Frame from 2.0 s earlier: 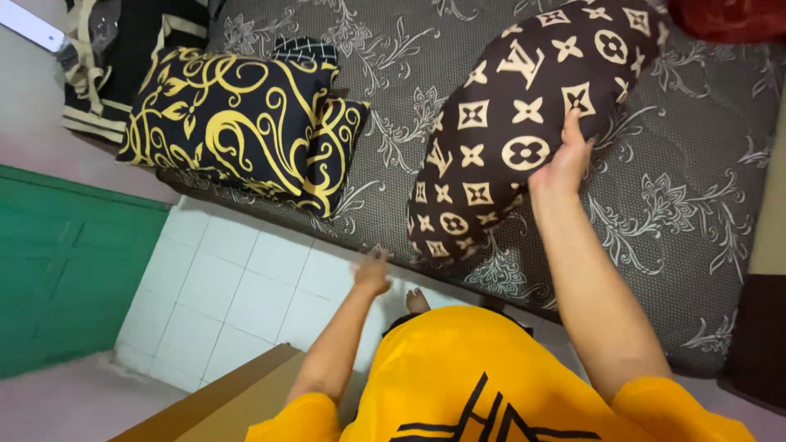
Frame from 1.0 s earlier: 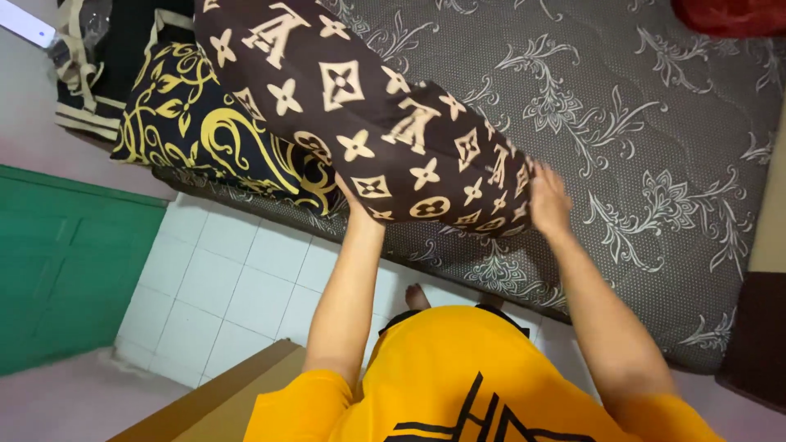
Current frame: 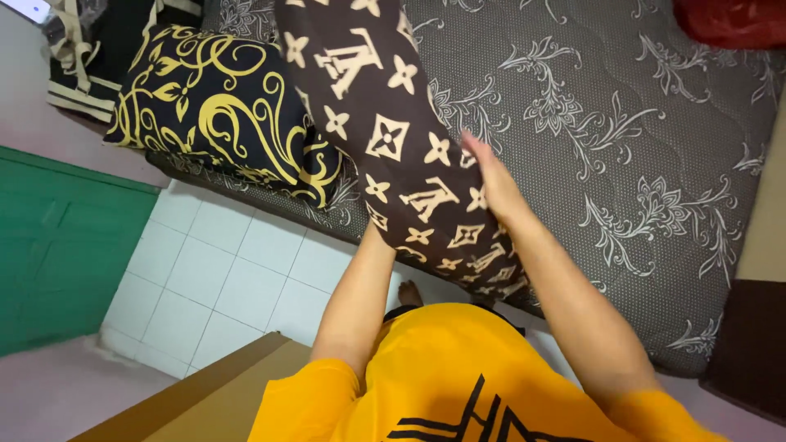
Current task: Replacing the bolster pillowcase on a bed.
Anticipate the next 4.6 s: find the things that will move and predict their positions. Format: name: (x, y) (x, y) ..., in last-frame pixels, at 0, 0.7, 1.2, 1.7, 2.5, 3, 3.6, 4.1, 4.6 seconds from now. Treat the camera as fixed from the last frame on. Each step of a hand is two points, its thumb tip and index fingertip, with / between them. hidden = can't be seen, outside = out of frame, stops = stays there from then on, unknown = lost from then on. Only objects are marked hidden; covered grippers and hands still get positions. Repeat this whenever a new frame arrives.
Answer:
brown monogram bolster pillow: (405, 160) (383, 150) (411, 167) (470, 203) (496, 223) (527, 229) (552, 217) (574, 211) (568, 194)
left hand: (394, 142)/(426, 119) (384, 156)/(385, 128) (354, 162)/(352, 143) (445, 203)/(448, 162) (382, 135)/(372, 104) (448, 158)/(433, 127) (480, 175)/(474, 140) (509, 183)/(505, 143) (522, 178)/(537, 131)
right hand: (486, 143)/(466, 132) (509, 180)/(490, 202) (453, 190)/(457, 148) (465, 185)/(460, 173) (497, 210)/(505, 202) (521, 213)/(529, 203) (567, 206)/(564, 201) (589, 206)/(582, 194) (582, 191)/(584, 179)

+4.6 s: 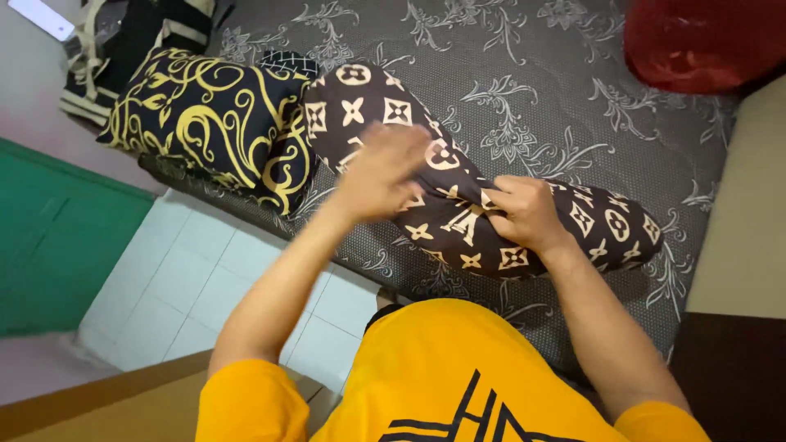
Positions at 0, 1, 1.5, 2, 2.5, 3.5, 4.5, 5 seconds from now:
brown monogram bolster pillow: (473, 211) (400, 181) (408, 182) (459, 167) (506, 152) (492, 102) (420, 72) (424, 69)
left hand: (426, 193)/(435, 149) (363, 159)/(377, 113) (365, 147)/(376, 106) (419, 144)/(434, 102) (474, 134)/(490, 93) (443, 123)/(456, 117) (377, 73)/(409, 57) (380, 82)/(411, 66)
right hand: (487, 209)/(486, 198) (408, 181)/(402, 163) (422, 182)/(412, 164) (464, 168)/(456, 147) (500, 146)/(496, 129) (462, 86)/(457, 59) (518, 123)/(528, 98) (448, 99)/(463, 50)

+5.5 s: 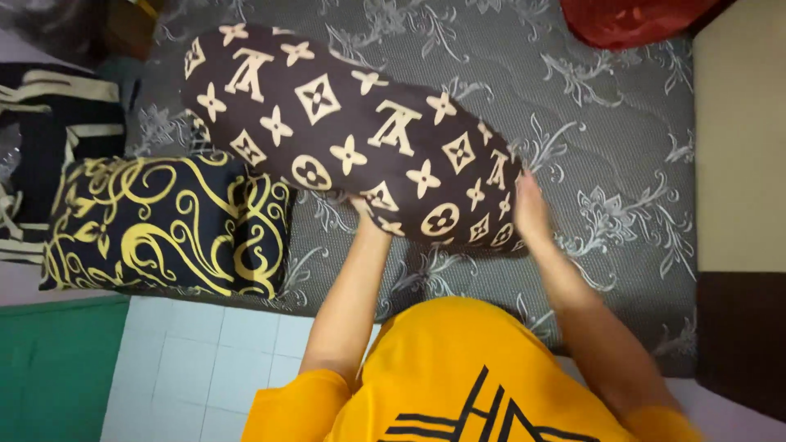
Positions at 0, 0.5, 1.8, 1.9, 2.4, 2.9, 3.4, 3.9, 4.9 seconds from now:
brown monogram bolster pillow: (375, 147) (387, 152) (419, 157) (412, 153) (441, 181) (461, 243) (480, 261) (465, 290) (395, 333)
left hand: (352, 175)/(373, 151) (364, 174)/(382, 155) (388, 178)/(407, 168) (381, 179)/(405, 166) (407, 214)/(414, 204) (427, 235)/(417, 192) (393, 211)/(377, 178) (355, 228)/(330, 192) (291, 265)/(269, 236)
right hand: (524, 181)/(520, 170) (530, 214)/(523, 206) (506, 221)/(505, 201) (524, 246)/(519, 251) (475, 203)/(483, 152) (477, 244)/(467, 210) (505, 262)/(491, 225) (476, 284)/(459, 253) (401, 328)/(382, 292)

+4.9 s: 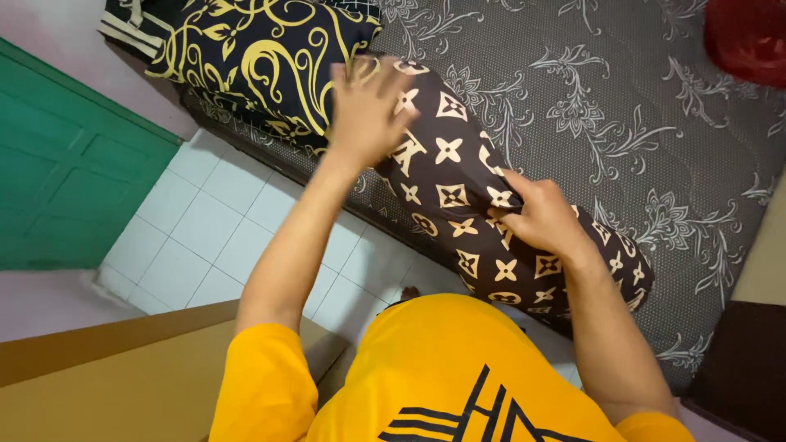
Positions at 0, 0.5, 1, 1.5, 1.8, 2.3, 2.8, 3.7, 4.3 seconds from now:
brown monogram bolster pillow: (485, 215) (467, 212) (478, 206) (549, 206) (609, 212) (609, 197) (570, 198) (527, 199) (549, 209)
left hand: (415, 111)/(409, 73) (410, 120)/(404, 85) (426, 147)/(426, 110) (522, 177)/(524, 136) (533, 146)/(527, 100) (542, 134)/(523, 102) (495, 138)/(472, 111) (416, 124)/(405, 88) (440, 108)/(430, 74)
right hand: (493, 212)/(492, 173) (475, 211)/(472, 170) (473, 200)/(457, 167) (545, 201)/(524, 164) (586, 202)/(567, 166) (591, 195)/(569, 163) (556, 194)/(528, 166) (530, 196)/(518, 162) (541, 204)/(534, 167)

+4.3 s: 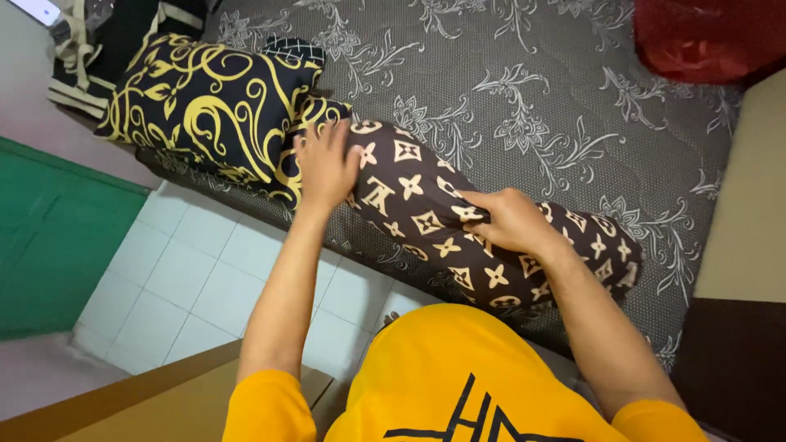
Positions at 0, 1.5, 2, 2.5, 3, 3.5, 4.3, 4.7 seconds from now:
brown monogram bolster pillow: (473, 233) (529, 213) (524, 216) (527, 226) (512, 238) (508, 244) (562, 224) (584, 230)
left hand: (359, 150)/(344, 120) (519, 203)/(531, 163) (503, 182)/(509, 136) (446, 149)/(439, 117) (424, 149)/(420, 119) (456, 180)/(461, 152) (534, 180)/(543, 144) (495, 145)/(491, 112)
right hand: (465, 230)/(453, 195) (518, 201)/(507, 167) (511, 210)/(501, 174) (509, 224)/(498, 188) (495, 231)/(487, 196) (492, 238)/(485, 202) (558, 219)/(554, 176) (573, 225)/(564, 185)

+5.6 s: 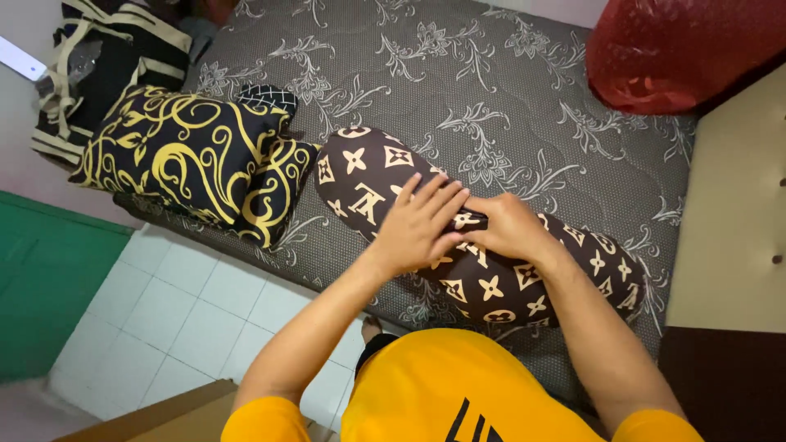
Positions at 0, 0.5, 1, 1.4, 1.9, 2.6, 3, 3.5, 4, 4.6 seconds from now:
brown monogram bolster pillow: (473, 246) (437, 227) (418, 228) (448, 236) (491, 244) (486, 232) (471, 235) (428, 222) (400, 229) (388, 253)
left hand: (459, 230)/(462, 186) (391, 193)/(396, 158) (371, 195)/(375, 152) (354, 156)/(339, 116) (381, 160)/(361, 128) (439, 244)/(450, 240) (437, 240)/(445, 232) (395, 232)/(407, 220) (361, 235)/(381, 227) (343, 241)/(316, 212)
right hand: (463, 237)/(457, 202) (428, 217)/(429, 177) (406, 220)/(405, 183) (440, 229)/(438, 191) (482, 242)/(475, 204) (510, 229)/(512, 186) (494, 219)/(515, 175) (482, 212)/(499, 178) (441, 245)/(465, 204) (401, 260)/(417, 221)

